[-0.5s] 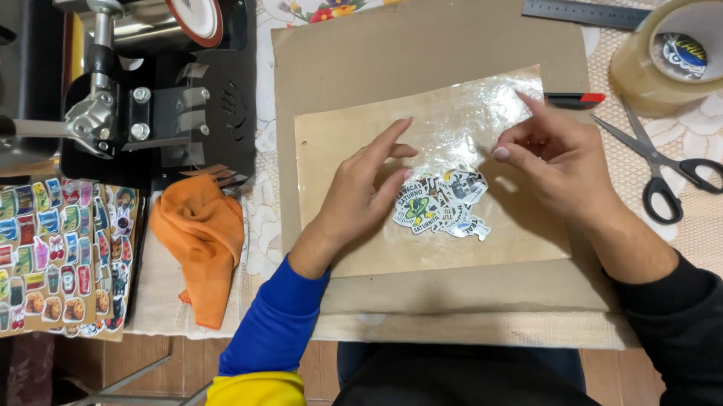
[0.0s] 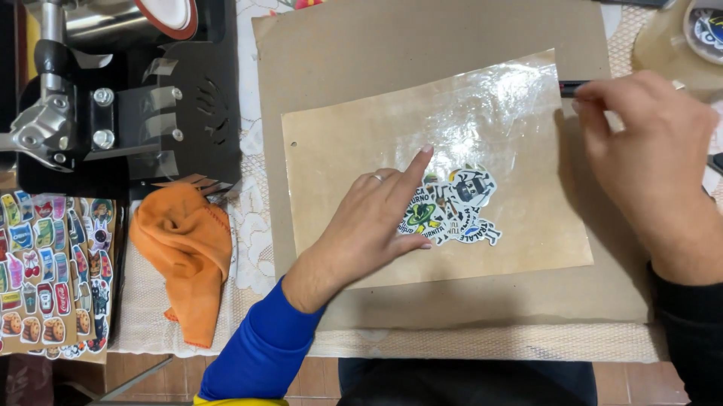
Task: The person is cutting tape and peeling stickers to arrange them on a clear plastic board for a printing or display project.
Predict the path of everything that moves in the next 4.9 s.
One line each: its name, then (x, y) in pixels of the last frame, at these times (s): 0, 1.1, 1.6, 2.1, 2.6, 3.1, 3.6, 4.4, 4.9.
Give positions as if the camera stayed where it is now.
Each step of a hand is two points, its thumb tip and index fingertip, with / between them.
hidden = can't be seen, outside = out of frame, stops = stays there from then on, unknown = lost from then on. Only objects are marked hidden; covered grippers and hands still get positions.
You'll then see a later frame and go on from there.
Tung Tung Sahur sticker: (445, 203) (444, 212) (447, 238) (452, 264) (459, 261) (434, 225) (435, 241) (444, 236) (455, 266)
green La Vaca Saturno sticker: (421, 214) (418, 250) (412, 255) stops
left hand: (429, 249)/(428, 152) (424, 247)/(439, 161) (453, 237)/(441, 170) (453, 254)/(463, 199) (460, 251)/(455, 178) (421, 204)/(411, 164) (438, 218)/(430, 172) (442, 238)/(432, 169) (436, 265)/(444, 158)
right hand: (585, 94)/(586, 86) (470, 236)/(474, 221) (473, 228)/(470, 235) (476, 213)/(469, 201) (482, 200)/(478, 201) (472, 216)/(471, 210) (471, 232)/(450, 230) (476, 231)/(456, 228) (483, 240)/(468, 240)

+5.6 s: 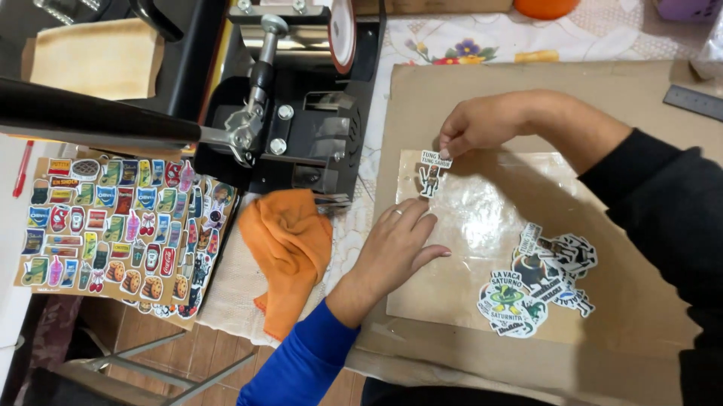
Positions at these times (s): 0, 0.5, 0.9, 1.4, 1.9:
left hand: (449, 248)/(435, 217) (448, 234)/(415, 184) (448, 233)/(418, 182) (445, 227)/(410, 174) (438, 207)/(429, 159)
right hand: (445, 150)/(453, 157) (430, 154)/(435, 154) (430, 151)/(432, 150) (483, 133)/(476, 114) (653, 249)/(656, 231)

